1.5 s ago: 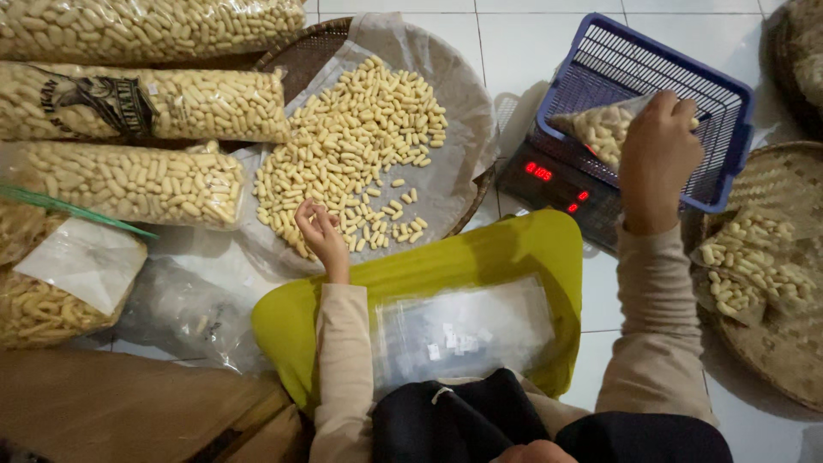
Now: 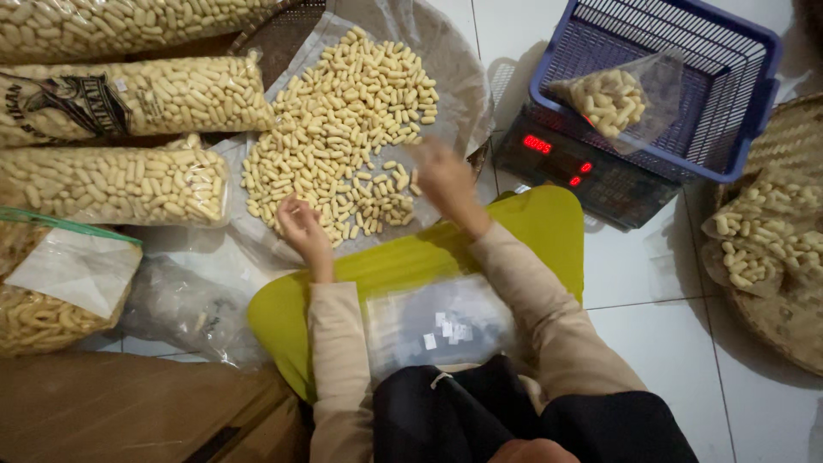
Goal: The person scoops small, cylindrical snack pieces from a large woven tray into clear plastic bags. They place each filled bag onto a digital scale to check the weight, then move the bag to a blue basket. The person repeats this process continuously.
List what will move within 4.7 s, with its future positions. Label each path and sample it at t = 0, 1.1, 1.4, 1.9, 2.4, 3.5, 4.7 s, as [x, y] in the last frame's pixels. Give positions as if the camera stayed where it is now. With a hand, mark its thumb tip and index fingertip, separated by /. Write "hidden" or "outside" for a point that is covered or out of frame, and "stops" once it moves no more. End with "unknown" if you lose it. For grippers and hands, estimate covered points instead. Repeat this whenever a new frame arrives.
small clear bag of snacks: [613, 102] [818, 256] [809, 206] hidden hidden hidden hidden
small clear plastic bag: hidden hidden hidden hidden [388, 306] [382, 209] [381, 198]
left hand: [303, 206]/[293, 196] [356, 301]/[352, 297] [363, 310]/[358, 306] [357, 312]/[347, 310] [288, 311]/[284, 311] [377, 224]/[377, 201] [384, 219]/[387, 210]
right hand: [425, 172]/[414, 147] outside outside [730, 176]/[770, 168] [404, 285]/[390, 268] [385, 201]/[386, 193] [386, 216]/[392, 215]

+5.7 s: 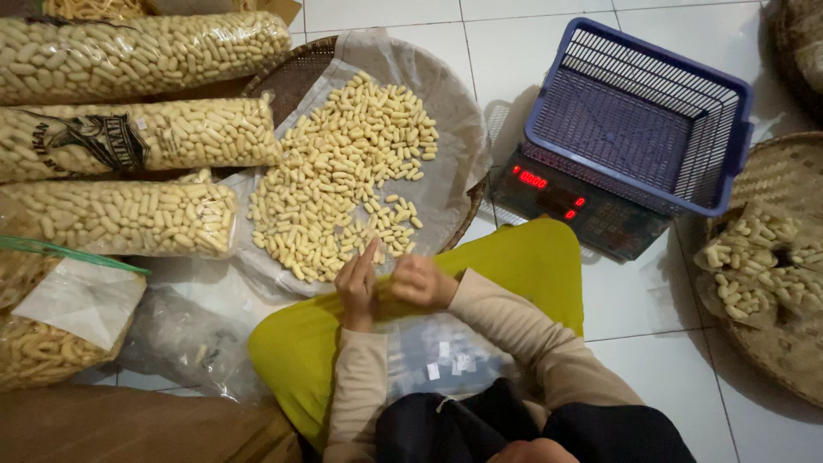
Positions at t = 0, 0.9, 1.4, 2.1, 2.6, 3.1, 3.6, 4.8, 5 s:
small clear plastic bag: [383, 270] [357, 246] [294, 236] [300, 228] [308, 228] [315, 215] [309, 213] [325, 217] [343, 214]
left hand: [366, 258]/[371, 238] [414, 262]/[415, 261] [270, 231]/[274, 217] [295, 220]/[297, 211] [347, 208]/[346, 199] [314, 201]/[315, 191] [299, 203]/[302, 196] [338, 205]/[341, 191] [336, 207]/[342, 196]
right hand: [388, 286]/[392, 284] [355, 271]/[332, 252] [364, 188]/[363, 147] [346, 207]/[327, 180] [370, 187]/[371, 181] [351, 159]/[355, 135] [326, 120]/[329, 90] [344, 215]/[339, 187] [374, 182]/[379, 151]

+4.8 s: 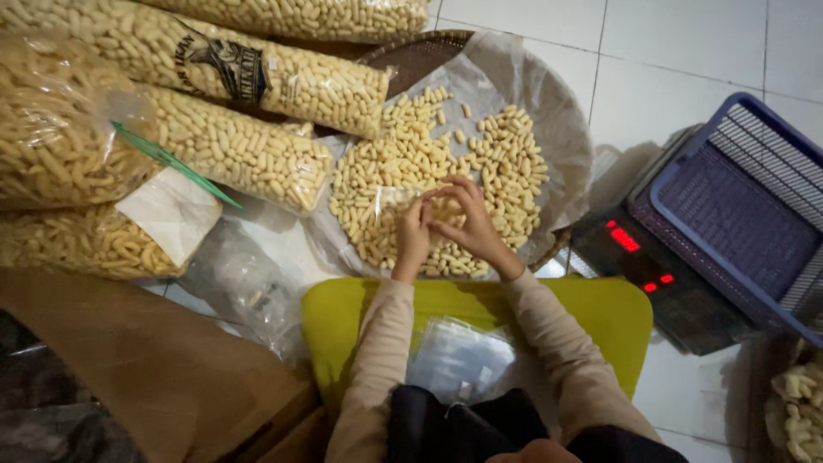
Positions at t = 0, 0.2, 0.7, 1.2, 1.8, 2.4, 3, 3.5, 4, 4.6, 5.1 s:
small clear plastic bag: [414, 212] [435, 216] [444, 233] [464, 229] [459, 230] [458, 225] [456, 229] [466, 221] [444, 203] [463, 222] [461, 208]
left hand: [431, 206]/[438, 193] [431, 208]/[440, 198] [425, 218]/[434, 209] [467, 240]/[460, 205] [440, 226]/[446, 211] [439, 225]/[444, 222] [473, 243]/[467, 224] [479, 245]/[454, 225] [440, 225]/[436, 221] [466, 251]/[463, 242] [442, 226]/[440, 219]
right hand: [438, 218]/[445, 191] [474, 195]/[490, 167] [465, 241]/[466, 225] [487, 220]/[495, 196] [484, 233]/[498, 198] [471, 231]/[475, 214] [471, 219]/[479, 209] [494, 215]/[503, 198] [451, 271]/[442, 244] [484, 214]/[489, 196] [465, 241]/[479, 213]

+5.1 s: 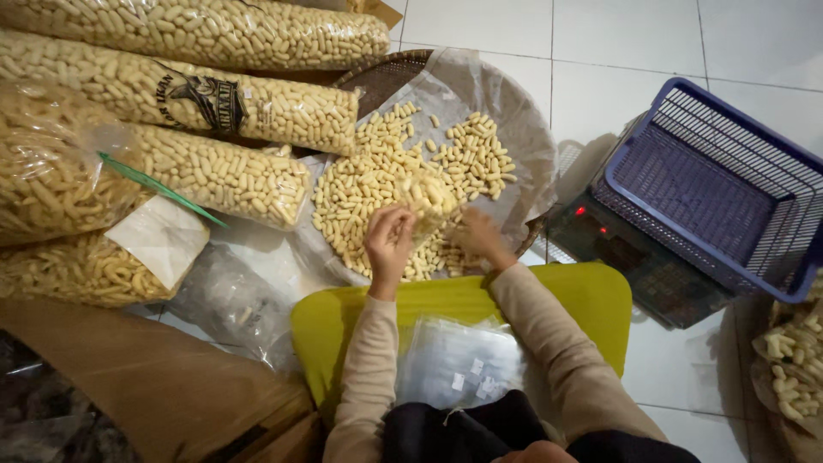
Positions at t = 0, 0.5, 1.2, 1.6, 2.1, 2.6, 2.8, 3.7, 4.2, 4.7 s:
small clear plastic bag: [427, 199] [400, 186] [423, 203] [406, 196] [418, 205] [427, 209] [435, 208] [689, 185] stops
left hand: [412, 219]/[409, 212] [400, 218]/[396, 213] [418, 231]/[411, 223] [397, 220]/[392, 216] [407, 228]/[404, 222] [423, 236]/[419, 227] [430, 243]/[427, 230] [389, 219]/[380, 204] stops
right hand: [443, 236]/[454, 208] [442, 231]/[444, 213] [460, 191]/[464, 178] [433, 275]/[427, 245] [447, 208]/[444, 201] [445, 204]/[452, 185] [462, 200]/[464, 201] [739, 218]/[732, 201] [545, 197]/[550, 186] [420, 263]/[420, 250]

